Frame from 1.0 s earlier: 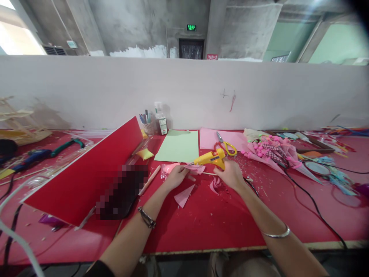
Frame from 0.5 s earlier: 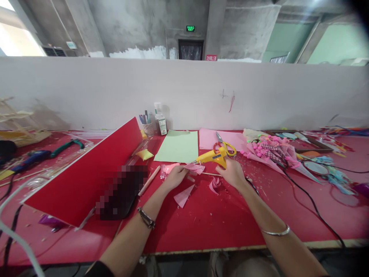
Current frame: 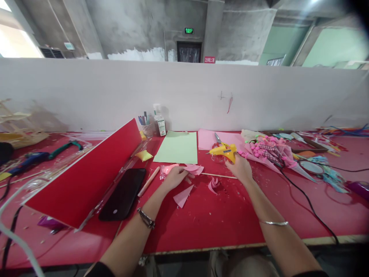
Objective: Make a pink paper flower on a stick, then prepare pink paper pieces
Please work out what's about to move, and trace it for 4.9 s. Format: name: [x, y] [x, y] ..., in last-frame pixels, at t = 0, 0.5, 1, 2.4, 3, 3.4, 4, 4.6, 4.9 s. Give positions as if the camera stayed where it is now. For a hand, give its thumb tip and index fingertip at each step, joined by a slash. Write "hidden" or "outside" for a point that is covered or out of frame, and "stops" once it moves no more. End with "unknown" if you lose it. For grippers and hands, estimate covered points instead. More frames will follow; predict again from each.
layered pink paper flower: [214, 185] [214, 185] [214, 185] [206, 184] stops
pink paper cone petal: [189, 176] [193, 176] [195, 181] hidden hidden hidden hidden hidden hidden
left hand: [189, 171]/[193, 178] [186, 174]/[186, 178] [191, 176]/[191, 178] [199, 181]/[201, 182] [200, 180]/[202, 176] [200, 179]/[201, 178] [201, 178]/[205, 179] [201, 180]/[201, 181] [200, 180]/[200, 183]
right hand: [227, 162]/[231, 156] [237, 151]/[242, 150] [221, 175]/[219, 175] [212, 181]/[210, 184] [213, 180]/[211, 182] [214, 180]/[212, 181] [214, 182]/[210, 182] [213, 183]/[211, 183] [212, 185]/[210, 185]

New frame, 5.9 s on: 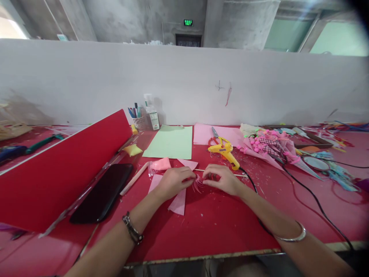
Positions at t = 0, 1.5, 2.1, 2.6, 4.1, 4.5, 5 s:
layered pink paper flower: [199, 182] [203, 183] [200, 182] [199, 175] [198, 177] [201, 180] [201, 186]
left hand: [193, 180]/[194, 182] [196, 179]/[196, 180] [194, 178]/[197, 179] [192, 176]/[196, 175] [196, 183]/[201, 172] [196, 182]/[200, 176] [192, 182]/[194, 181]
right hand: [204, 182]/[203, 181] [205, 175]/[206, 177] [205, 179]/[203, 181] [207, 179]/[201, 179] [208, 178]/[204, 178] [206, 182]/[202, 174] [203, 186]/[201, 183]

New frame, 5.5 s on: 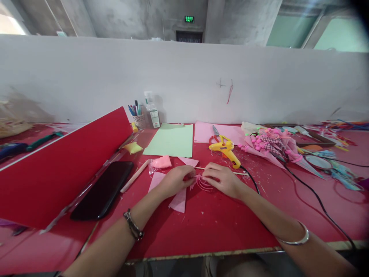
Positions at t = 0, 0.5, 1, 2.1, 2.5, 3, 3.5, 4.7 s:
layered pink paper flower: [203, 183] [203, 183] [200, 180] [198, 176] [200, 171] [200, 171] [200, 169] [201, 177]
left hand: [193, 179]/[194, 180] [194, 180]/[194, 180] [193, 180]/[193, 180] [189, 175]/[191, 176] [192, 175]/[195, 173] [195, 175]/[195, 174] [193, 175]/[197, 171] [194, 179]/[196, 182]

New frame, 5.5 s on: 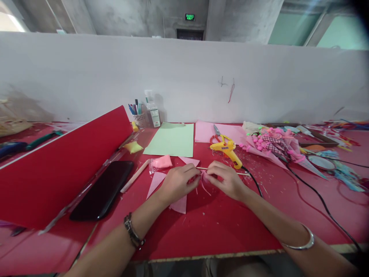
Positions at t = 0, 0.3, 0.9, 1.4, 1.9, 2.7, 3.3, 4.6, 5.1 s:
layered pink paper flower: [203, 179] [203, 179] [204, 178] [204, 176] [204, 174] [203, 177] [202, 177] [198, 170] [199, 170]
left hand: [197, 177]/[198, 178] [196, 178]/[197, 180] [197, 178]/[198, 180] [197, 177]/[197, 181] [197, 175]/[201, 174] [194, 178]/[194, 182] [192, 179]/[194, 180] [188, 170]/[196, 168] [191, 170]/[194, 168]
right hand: [207, 178]/[207, 180] [206, 180]/[208, 183] [205, 180]/[210, 184] [205, 179]/[210, 184] [205, 178]/[206, 179] [207, 178]/[204, 175] [207, 176]/[205, 178] [207, 177]/[203, 176] [207, 175]/[203, 165]

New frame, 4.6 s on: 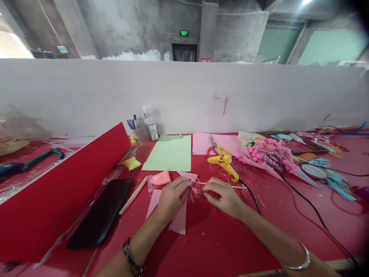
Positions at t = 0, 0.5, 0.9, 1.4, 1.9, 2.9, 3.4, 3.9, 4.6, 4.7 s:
yellow hot glue gun: [224, 163] [224, 163] [224, 163] [224, 163] [224, 163] [224, 163] [223, 161] [236, 145] [217, 163] [215, 168]
pink paper cone petal: [179, 221] [179, 221] [179, 221] [179, 221] [179, 220] [169, 221] [150, 195] [161, 176] [169, 177] [168, 177]
left hand: [187, 188]/[195, 186] [190, 187]/[193, 185] [191, 189]/[195, 190] [178, 180]/[185, 175] [175, 216]/[190, 223] [172, 234]/[180, 215] [165, 207]/[160, 218] [168, 178]/[167, 176] [170, 179]/[171, 179] [171, 178]/[171, 179]
right hand: [206, 195]/[202, 195] [206, 192]/[202, 182] [204, 197]/[202, 194] [202, 195]/[202, 195] [208, 191]/[205, 190] [239, 174]/[242, 164] [229, 174]/[228, 170] [237, 157]/[237, 159] [209, 177]/[220, 175] [208, 181]/[218, 181]

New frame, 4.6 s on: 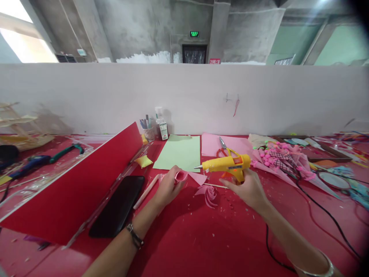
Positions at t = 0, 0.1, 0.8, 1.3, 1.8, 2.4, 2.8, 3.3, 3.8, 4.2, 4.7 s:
yellow hot glue gun: [229, 165] [228, 170] [218, 177] [218, 177] [220, 175] [222, 177] [222, 179] [220, 178] [219, 176] [223, 173] [224, 172]
pink paper cone petal: [180, 176] [180, 176] [185, 183] [185, 183] [186, 183] [187, 181] [188, 180] [188, 181] [187, 181] [188, 180] [191, 179]
left hand: [182, 178]/[182, 178] [183, 178]/[183, 178] [185, 180]/[185, 180] [185, 181]/[185, 181] [187, 180]/[185, 180] [184, 180]/[186, 179] [183, 179]/[184, 179] [186, 178]/[185, 179] [185, 179]/[185, 178] [190, 187]/[188, 177] [189, 184]/[193, 176]
right hand: [222, 179]/[232, 177] [220, 182]/[230, 183] [218, 188]/[221, 184] [223, 189]/[221, 183] [227, 186]/[225, 183] [230, 185]/[228, 178] [231, 184]/[228, 179] [230, 187]/[226, 179] [228, 185]/[226, 183] [221, 183]/[226, 177] [222, 181]/[227, 174]

